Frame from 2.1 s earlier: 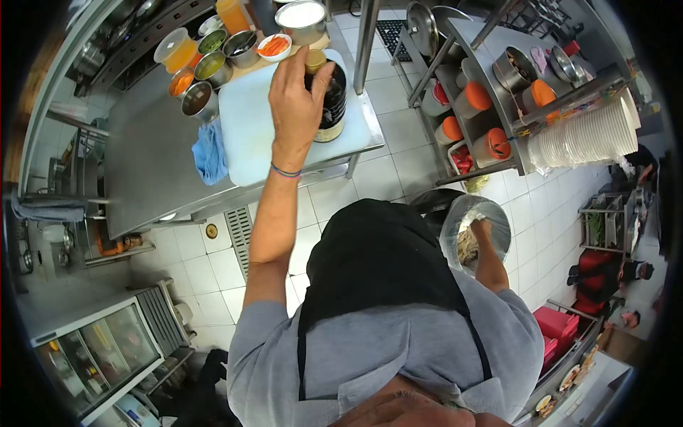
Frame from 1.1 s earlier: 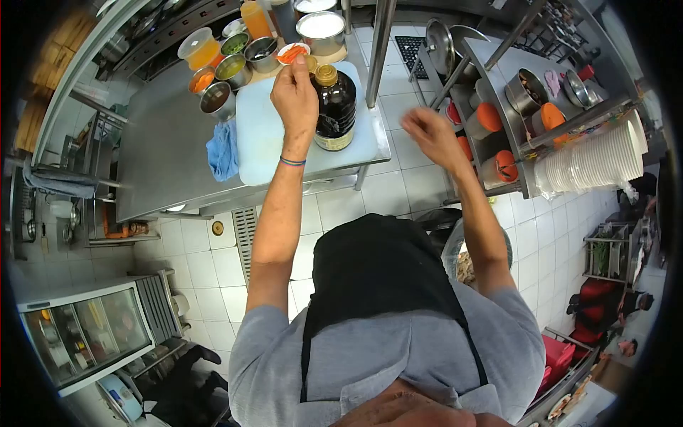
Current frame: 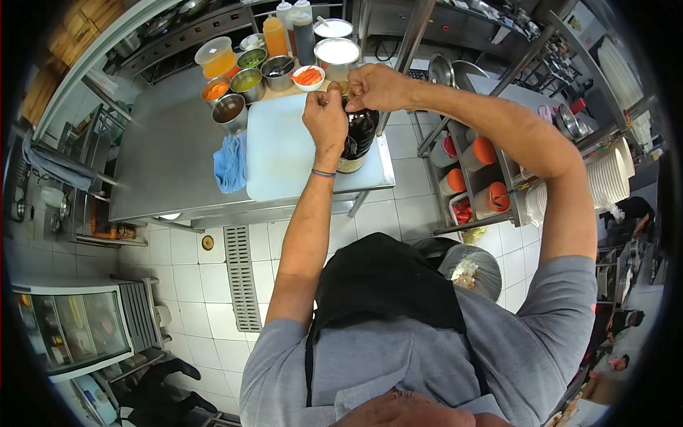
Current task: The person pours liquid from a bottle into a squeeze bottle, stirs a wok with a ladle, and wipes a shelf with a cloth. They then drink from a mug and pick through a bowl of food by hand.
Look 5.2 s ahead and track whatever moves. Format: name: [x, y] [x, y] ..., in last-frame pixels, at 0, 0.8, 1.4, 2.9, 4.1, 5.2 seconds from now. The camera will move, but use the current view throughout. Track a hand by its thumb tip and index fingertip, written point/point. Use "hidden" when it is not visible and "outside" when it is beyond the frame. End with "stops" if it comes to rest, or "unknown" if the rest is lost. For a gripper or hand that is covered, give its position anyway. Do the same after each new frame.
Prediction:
large dark sauce bottle with gold flip cap: [357, 128] [348, 128] [369, 128] [473, 56] outside outside
left hand: [332, 83]/[332, 101] [321, 92]/[323, 97] [364, 146]/[360, 147] [475, 38]/[466, 33] outside outside
right hand: [350, 109]/[369, 95] [460, 227]/[460, 232] [402, 176]/[400, 167] [473, 67]/[467, 67] outside outside

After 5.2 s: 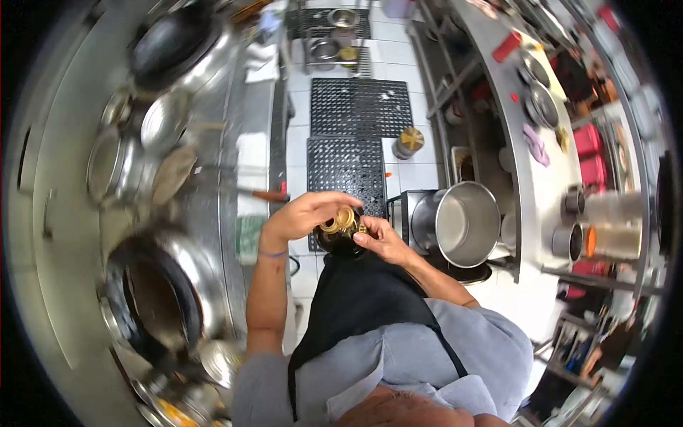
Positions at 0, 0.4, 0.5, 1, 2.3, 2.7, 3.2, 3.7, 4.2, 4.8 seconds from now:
large dark sauce bottle with gold flip cap: [343, 232] [380, 126] [389, 109] [427, 46] [509, 39] [518, 40] [523, 48] [523, 48] [526, 49] [528, 51]
left hand: [340, 206]/[356, 207] [300, 119]/[304, 118] [299, 102]/[301, 101] [317, 7]/[321, 9] [479, 14]/[481, 17] [509, 36]/[515, 31] [512, 45]/[520, 44] stops
right hand: [355, 236]/[357, 239] [391, 121]/[387, 139] [400, 106]/[397, 125] [447, 48]/[437, 50] [519, 41]/[509, 45] [528, 41]/[520, 46] [531, 49]/[525, 53] [530, 48]/[526, 55] [530, 48]/[529, 56] [531, 49]/[531, 57]

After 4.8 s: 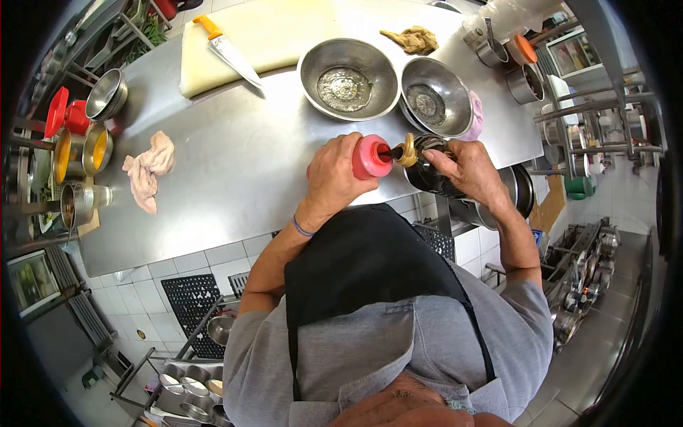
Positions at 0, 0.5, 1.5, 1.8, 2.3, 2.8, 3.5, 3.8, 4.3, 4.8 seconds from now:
right hand: [427, 154]/[451, 165] [433, 155]/[457, 165] [434, 163]/[461, 173] [434, 162]/[462, 173] [431, 159]/[458, 167] [432, 158]/[458, 164] [436, 158]/[465, 166] [435, 158]/[465, 166] [434, 160]/[463, 167] [432, 162]/[465, 172]

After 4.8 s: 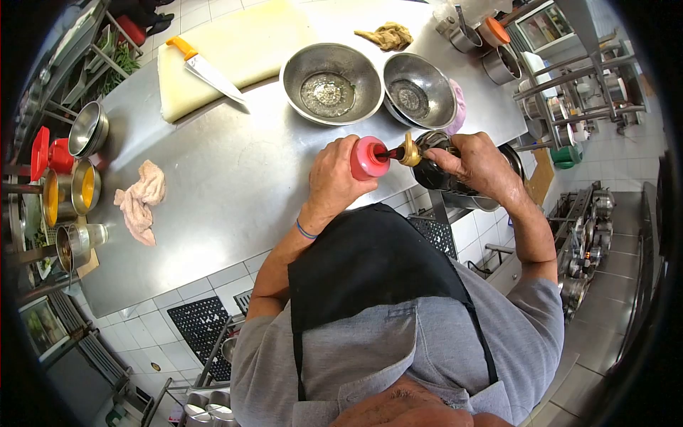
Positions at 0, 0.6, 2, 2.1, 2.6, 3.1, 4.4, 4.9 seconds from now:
large dark sauce bottle with gold flip cap: [439, 161] [439, 161] [438, 162] [438, 162] [438, 163] [438, 164] [424, 167] [406, 141]
red squeeze bottle: [365, 159] [366, 160] [365, 161] [365, 161] [366, 161] [366, 161] [362, 160] [320, 159]
left hand: [373, 175]/[359, 139] [373, 175]/[360, 139] [373, 177]/[360, 141] [373, 177]/[360, 141] [374, 178]/[361, 141] [373, 179]/[361, 140] [372, 174]/[358, 141] [347, 167]/[322, 139]
right hand: [428, 157]/[460, 161] [429, 156]/[459, 160] [428, 155]/[457, 160] [428, 155]/[457, 160] [428, 157]/[456, 160] [427, 158]/[456, 162] [423, 154]/[444, 165] [443, 122]/[428, 144]

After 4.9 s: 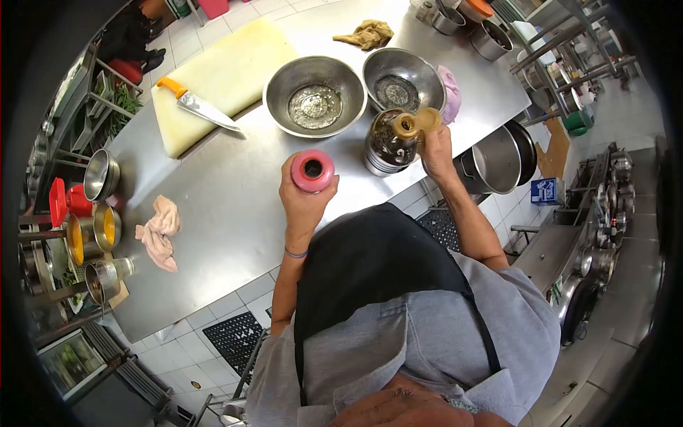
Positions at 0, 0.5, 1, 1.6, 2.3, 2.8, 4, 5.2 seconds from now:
large dark sauce bottle with gold flip cap: [391, 141] [396, 138] [396, 135] [399, 141] [393, 146] [391, 175] [291, 203] hidden
red squeeze bottle: [312, 173] [299, 179] stops
left hand: [336, 177]/[307, 155] [329, 185]/[286, 157] [309, 201]/[256, 177] [306, 237]/[256, 222] [360, 309]/[336, 303] [390, 349]/[374, 347] [358, 371]/[350, 368] [325, 340]/[316, 334]
right hand: [425, 115]/[415, 140] [422, 132]/[441, 112] [405, 135]/[418, 114] [408, 135]/[420, 116] [407, 162]/[410, 124] [399, 170]/[395, 146] [312, 186]/[307, 182] [399, 141]/[404, 131]

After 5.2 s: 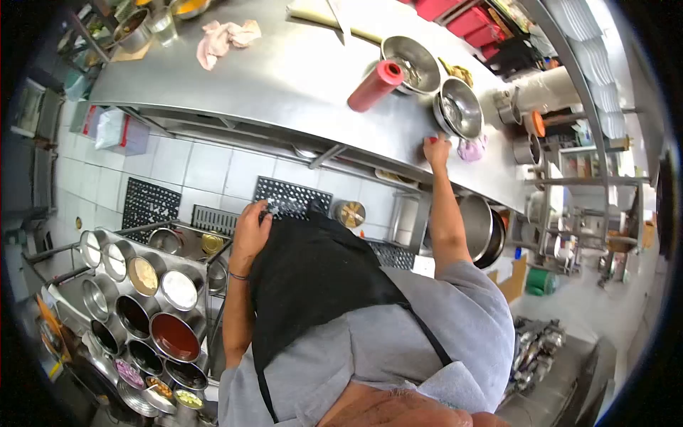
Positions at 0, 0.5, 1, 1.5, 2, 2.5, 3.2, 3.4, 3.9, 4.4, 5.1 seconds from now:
red squeeze bottle: [375, 86] [375, 86] [381, 77] [386, 75] [387, 76] [388, 75] [390, 75] [389, 75] [389, 75] [385, 79] [358, 101]
small red squeeze bottle cap: [432, 140] [422, 88] [394, 65] [391, 73] [391, 75] hidden hidden hidden hidden hidden [375, 84]
left hand: [268, 216]/[265, 204] [361, 111]/[343, 81] [398, 97]/[372, 62] [397, 88]/[383, 70] [396, 92]/[384, 69] [395, 94]/[382, 72] [395, 94]/[382, 74] [395, 94]/[383, 74] [401, 89]/[380, 72] [402, 89]/[382, 73] [381, 103]/[357, 82]
right hand: [430, 138]/[437, 135] [413, 97]/[413, 81] [397, 68]/[384, 56] [400, 77]/[386, 67] [400, 77]/[385, 66] [387, 71]/[385, 67] [384, 78]/[381, 66] [388, 73]/[385, 64] [385, 72]/[390, 63] [386, 73]/[391, 61] [415, 108]/[413, 103]

